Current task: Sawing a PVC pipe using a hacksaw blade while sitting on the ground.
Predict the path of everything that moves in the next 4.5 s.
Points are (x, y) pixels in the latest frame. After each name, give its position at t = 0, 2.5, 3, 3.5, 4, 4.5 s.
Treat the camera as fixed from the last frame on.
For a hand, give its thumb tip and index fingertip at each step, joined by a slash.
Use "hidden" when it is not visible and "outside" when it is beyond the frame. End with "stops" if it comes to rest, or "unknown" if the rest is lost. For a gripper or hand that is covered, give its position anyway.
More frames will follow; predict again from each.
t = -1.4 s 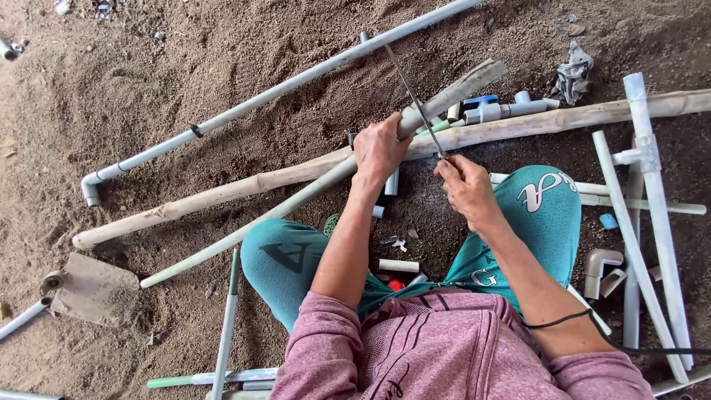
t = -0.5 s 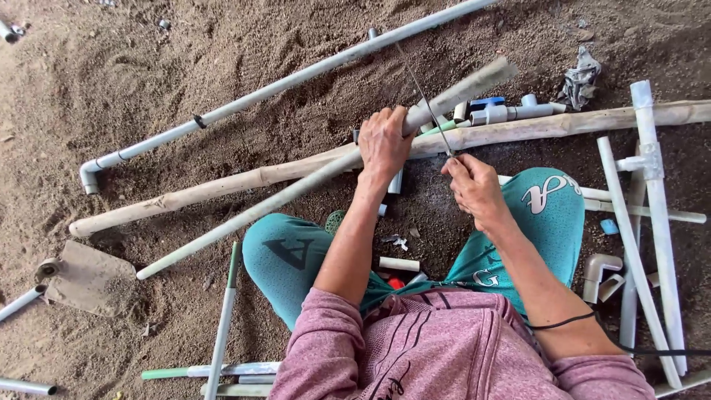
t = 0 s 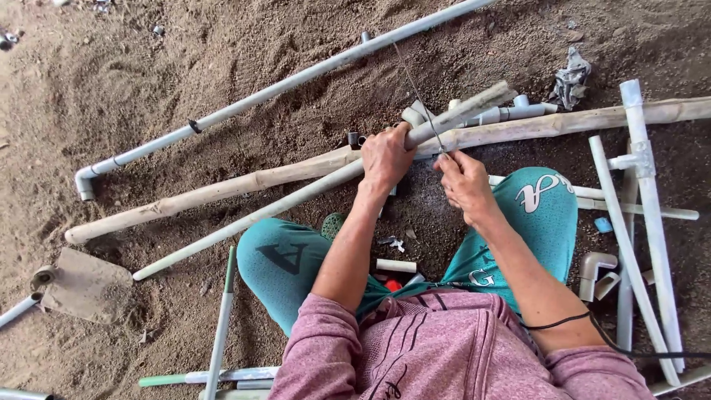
long grey-green PVC pipe: (324, 183) (259, 162) (237, 158) (247, 140) (282, 122) (295, 123)
hacksaw blade: (420, 100) hidden hidden hidden (414, 65) (430, 62)
left hand: (412, 148)/(406, 135) (361, 196)/(357, 181) (401, 188)/(397, 174) (422, 99)/(413, 88) (399, 59)/(393, 38) (410, 76)/(404, 53)

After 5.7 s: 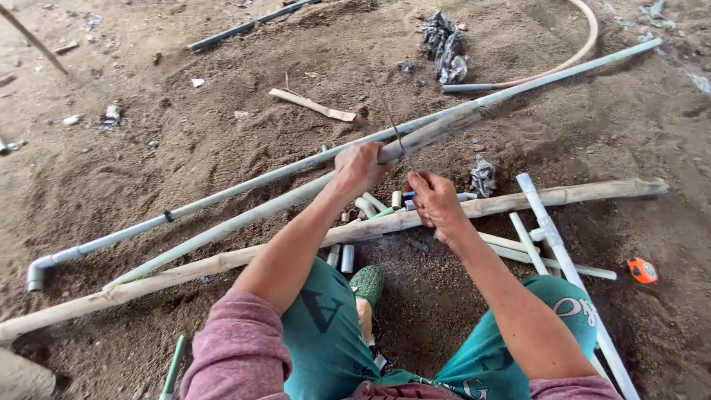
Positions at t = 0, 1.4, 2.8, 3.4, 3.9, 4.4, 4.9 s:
hacksaw blade: (397, 132) (409, 145) (402, 143) (401, 138) (395, 135) (400, 137) (394, 136)
right hand: (411, 173)/(406, 189) (420, 178)/(416, 195) (417, 187)/(412, 205) (416, 182)/(410, 197) (414, 194)/(409, 207) (414, 185)/(408, 200) (412, 195)/(408, 209)

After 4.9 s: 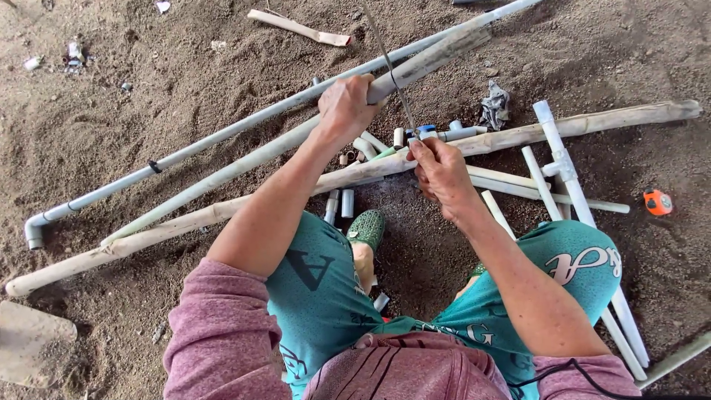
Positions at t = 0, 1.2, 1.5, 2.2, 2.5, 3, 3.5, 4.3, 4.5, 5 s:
long grey-green PVC pipe: (291, 139) (291, 140) (291, 139) (283, 151) (289, 154) (283, 143) (279, 147) (280, 165) (278, 154) (284, 159)
hacksaw blade: (391, 71) (395, 81) (395, 81) (394, 78) (394, 74) (392, 86) (389, 88) (396, 91) (397, 103) (396, 96)
left hand: (380, 104)/(372, 93) (382, 100)/(372, 94) (382, 101)/(372, 94) (388, 120)/(382, 114) (384, 126)/(382, 120) (377, 112)/(372, 101) (376, 111)/(371, 99) (392, 138)/(384, 138) (388, 126)/(380, 119) (388, 123)/(383, 122)
right hand: (415, 142)/(410, 158) (412, 146)/(409, 156) (412, 147)/(409, 157) (415, 145)/(408, 161) (414, 142)/(408, 157) (410, 153)/(407, 168) (414, 155)/(409, 170) (413, 150)/(405, 165) (415, 167)/(409, 181) (413, 160)/(407, 173)

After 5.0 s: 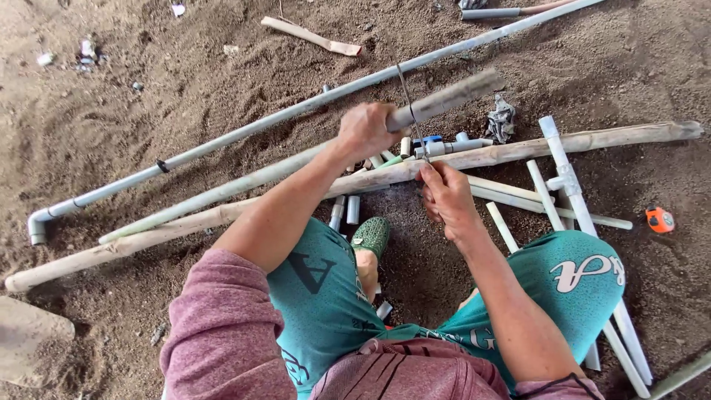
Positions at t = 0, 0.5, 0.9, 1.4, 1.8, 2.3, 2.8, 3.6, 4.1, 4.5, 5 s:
long grey-green PVC pipe: (295, 162) (298, 162) (295, 163) (282, 157) (285, 156) (284, 168) (273, 173) (241, 190) (217, 202) (222, 194) (250, 180)
hacksaw blade: (409, 102) (405, 101) (401, 102) (392, 109) (392, 104) (389, 103) (387, 123) (363, 118) (365, 122) (364, 118) (373, 119)
left hand: (399, 128)/(394, 127) (393, 128)/(387, 126) (388, 119)/(386, 123) (373, 117)/(371, 119) (379, 121)/(374, 120) (379, 136)/(371, 134) (363, 141)/(354, 137) (349, 151)/(333, 154) (348, 135)/(336, 140) (342, 129)/(331, 134) (356, 145)/(343, 138)
right hand: (424, 167)/(417, 179) (422, 168)/(414, 178) (419, 167)/(414, 178) (415, 175)/(409, 187) (412, 170)/(405, 181) (407, 166)/(399, 178) (403, 177)/(398, 186) (382, 177)/(376, 185) (382, 181)/(377, 191) (385, 182)/(380, 194) (386, 176)/(382, 185)

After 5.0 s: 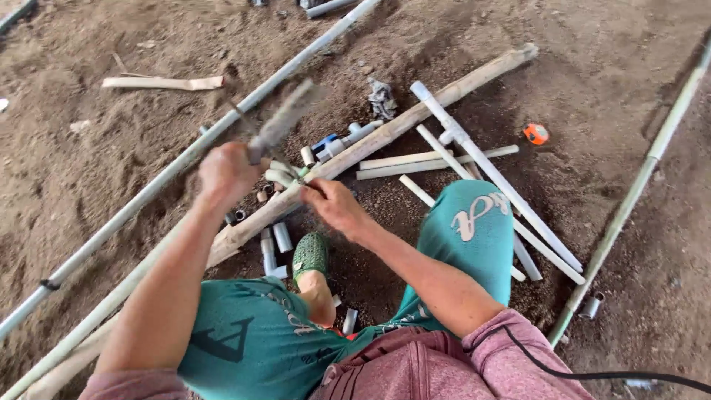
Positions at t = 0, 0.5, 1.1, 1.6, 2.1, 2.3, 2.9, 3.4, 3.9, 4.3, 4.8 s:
long grey-green PVC pipe: (164, 247) (178, 239) (194, 217) (203, 224) (243, 200) (233, 203) (250, 197) (238, 213) (236, 231) (242, 229) (246, 238)
hacksaw blade: (264, 141) (271, 136) (290, 138) (288, 132) (308, 133) (306, 140) (304, 128) (329, 140) (352, 167) (339, 165) (339, 164)
left hand: (264, 170)/(249, 167) (269, 165)/(263, 164) (283, 146)/(271, 145) (289, 154)/(288, 154) (313, 146)/(314, 137) (311, 138)/(308, 132) (321, 151)/(314, 141) (326, 157)/(316, 147) (340, 182)/(334, 172) (331, 188)/(325, 170) (337, 202)/(328, 193)
right hand: (299, 192)/(302, 200) (312, 187)/(312, 199) (328, 186)/(327, 199) (323, 183)/(324, 194) (343, 176)/(342, 185) (339, 182)/(338, 189) (332, 164)/(331, 176) (366, 193)/(364, 203) (367, 196)/(363, 207) (360, 199)/(356, 211) (354, 200)/(351, 207)

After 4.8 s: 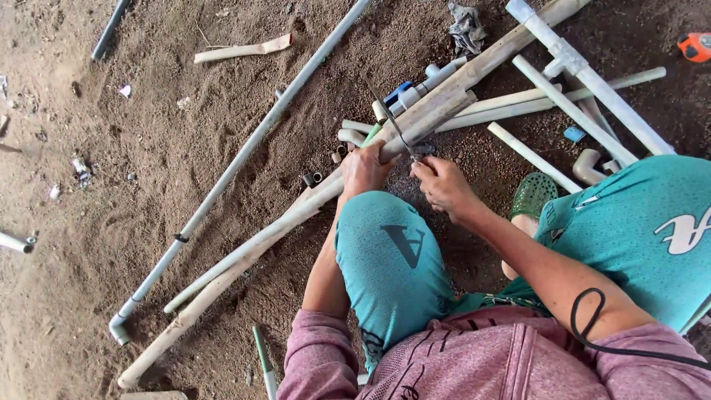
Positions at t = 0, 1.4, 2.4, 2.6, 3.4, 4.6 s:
long grey-green PVC pipe: (307, 208) (299, 198) (290, 194) (297, 199) (293, 201) (302, 191)
hacksaw blade: (396, 124) (393, 126) (393, 131) (399, 124) (388, 81) (391, 108)
left hand: (395, 163)/(385, 154) (382, 147)/(374, 130) (376, 139)/(364, 128) (387, 144)/(374, 135) (394, 130)/(380, 118) (375, 131)/(366, 123)
right hand: (415, 165)/(411, 171) (418, 164)/(414, 173) (420, 172)/(416, 182) (418, 156)/(413, 168) (431, 143)/(423, 150) (420, 151)/(414, 161)

